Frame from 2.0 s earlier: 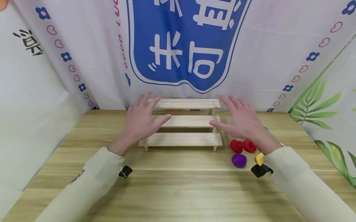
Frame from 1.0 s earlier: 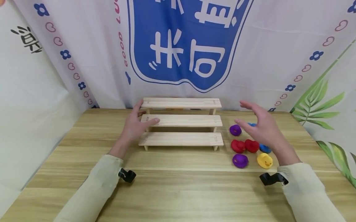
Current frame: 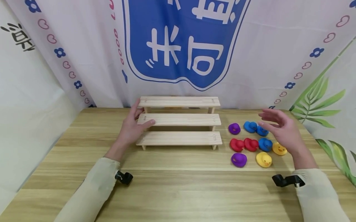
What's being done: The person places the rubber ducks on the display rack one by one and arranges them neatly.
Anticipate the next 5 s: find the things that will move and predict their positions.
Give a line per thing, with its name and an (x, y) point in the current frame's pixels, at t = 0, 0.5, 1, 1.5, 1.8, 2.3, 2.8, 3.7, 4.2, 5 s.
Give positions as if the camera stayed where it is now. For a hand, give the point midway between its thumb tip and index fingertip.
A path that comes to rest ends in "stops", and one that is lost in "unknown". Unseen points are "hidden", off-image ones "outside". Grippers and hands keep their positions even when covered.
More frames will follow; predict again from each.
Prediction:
blue rubber duck: (262, 131) (262, 131) (262, 131) (262, 131) (262, 131) (261, 129) (261, 129) (263, 128) (266, 120) (261, 115)
left hand: (143, 109) (142, 109) (141, 113) (140, 116) (141, 116) (140, 116) (139, 118) stops
right hand: (256, 115) (262, 120) (261, 125) (260, 127) (258, 127) (256, 128) (256, 128) (257, 126) (262, 119) (256, 116)

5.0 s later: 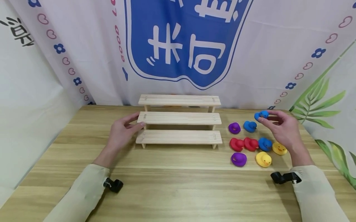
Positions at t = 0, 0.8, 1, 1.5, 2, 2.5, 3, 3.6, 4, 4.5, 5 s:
blue rubber duck: (261, 115) (253, 115) (250, 116) (239, 112) (228, 106) (211, 102) (201, 101) (187, 100) (179, 98) (172, 97) (168, 97)
right hand: (256, 115) (248, 115) (245, 115) (234, 111) (223, 105) (207, 102) (196, 100) (182, 99) (174, 98) (166, 96) (162, 95)

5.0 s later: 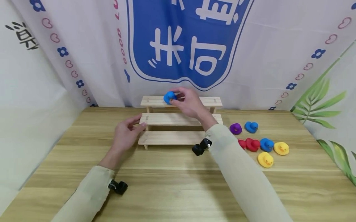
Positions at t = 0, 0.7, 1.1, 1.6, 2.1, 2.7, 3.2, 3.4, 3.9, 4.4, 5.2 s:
right hand: (164, 97) (160, 96) (159, 96) (159, 96) (163, 95) (174, 97) (186, 99) (190, 100) (203, 104) (215, 105) (230, 108)

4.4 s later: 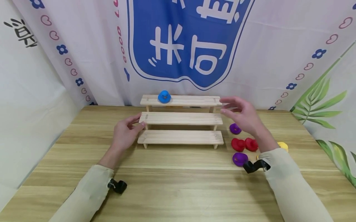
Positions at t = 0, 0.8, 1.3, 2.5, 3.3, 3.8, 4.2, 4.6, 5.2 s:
blue rubber duck: (251, 127) (251, 127) (251, 127) (251, 127) (250, 126) (250, 126) (249, 124) (247, 118) (244, 113)
right hand: (215, 105) (230, 108) (237, 111) (248, 119) (245, 125) (245, 124) (245, 121) (244, 117) (241, 113)

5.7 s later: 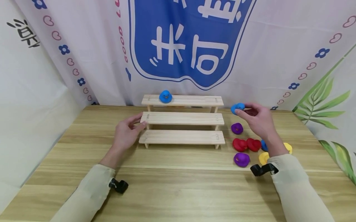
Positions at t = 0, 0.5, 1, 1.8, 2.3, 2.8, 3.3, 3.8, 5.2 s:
blue rubber duck: (238, 109) (228, 102) (219, 101) (211, 100) (207, 99) (206, 99) (204, 98) (199, 98) (190, 97)
right hand: (233, 107) (223, 102) (214, 100) (206, 99) (202, 99) (201, 99) (198, 98) (194, 97) (185, 96)

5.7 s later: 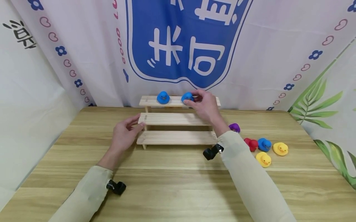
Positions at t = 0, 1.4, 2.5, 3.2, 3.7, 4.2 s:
right hand: (182, 97) (197, 96) (223, 104) (230, 107) (233, 109) (233, 111)

